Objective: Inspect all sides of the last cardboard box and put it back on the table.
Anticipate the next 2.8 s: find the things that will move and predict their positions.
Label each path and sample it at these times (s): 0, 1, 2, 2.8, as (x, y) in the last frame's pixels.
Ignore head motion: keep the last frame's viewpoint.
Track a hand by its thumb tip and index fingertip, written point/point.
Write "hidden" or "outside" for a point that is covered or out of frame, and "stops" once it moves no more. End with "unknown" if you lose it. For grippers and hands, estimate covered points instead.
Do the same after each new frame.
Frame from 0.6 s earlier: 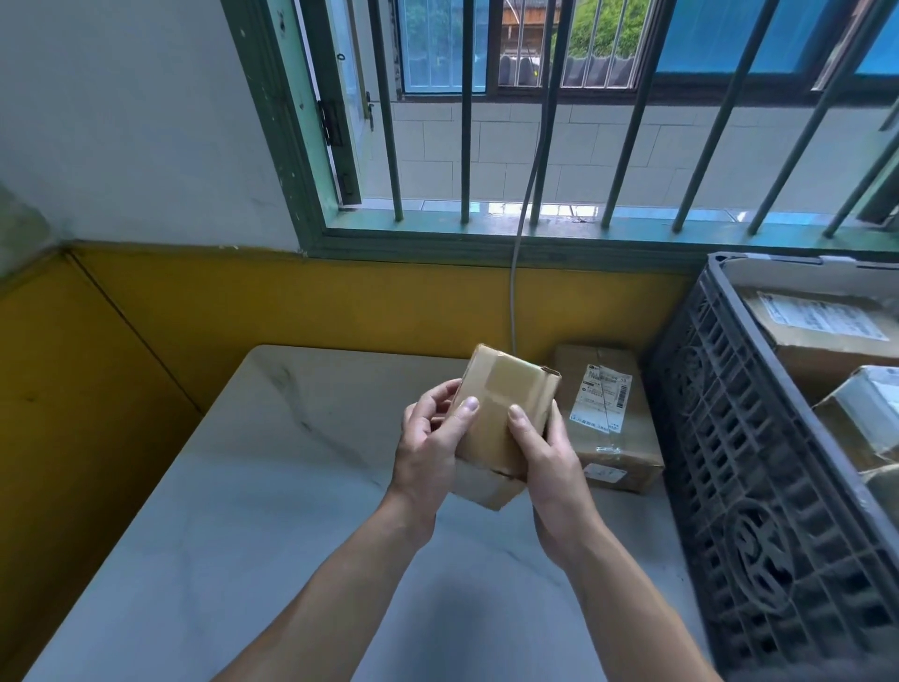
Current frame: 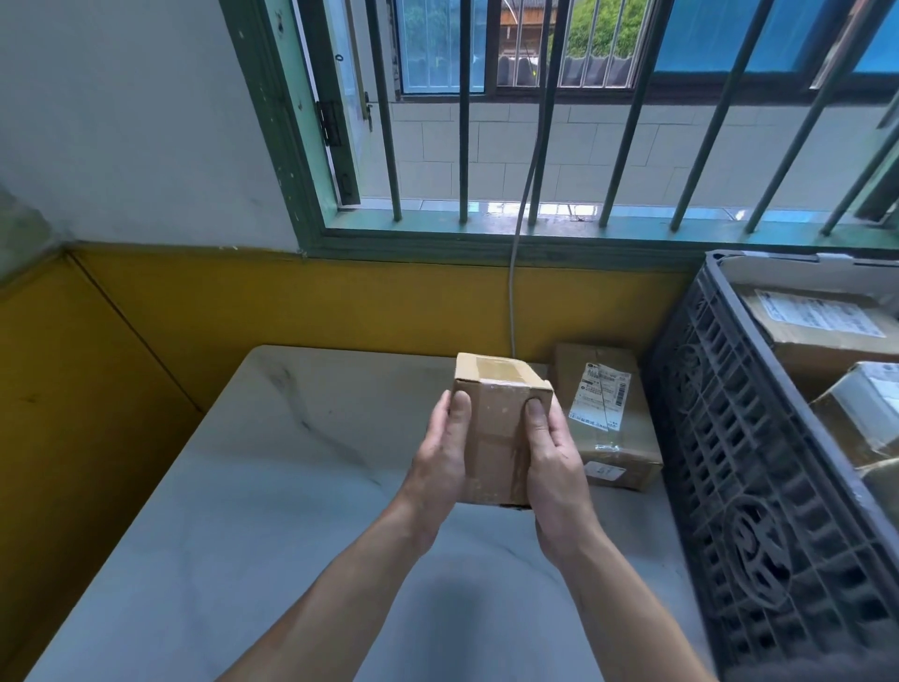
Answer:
small cardboard box with white and yellow label: (499, 429) (495, 416) stops
left hand: (468, 386)/(475, 381) (475, 417)/(466, 394) (439, 424)/(439, 395) (457, 441)/(450, 416)
right hand: (521, 389)/(520, 372) (519, 425)/(530, 399) (535, 408)/(525, 404) (529, 430)/(531, 421)

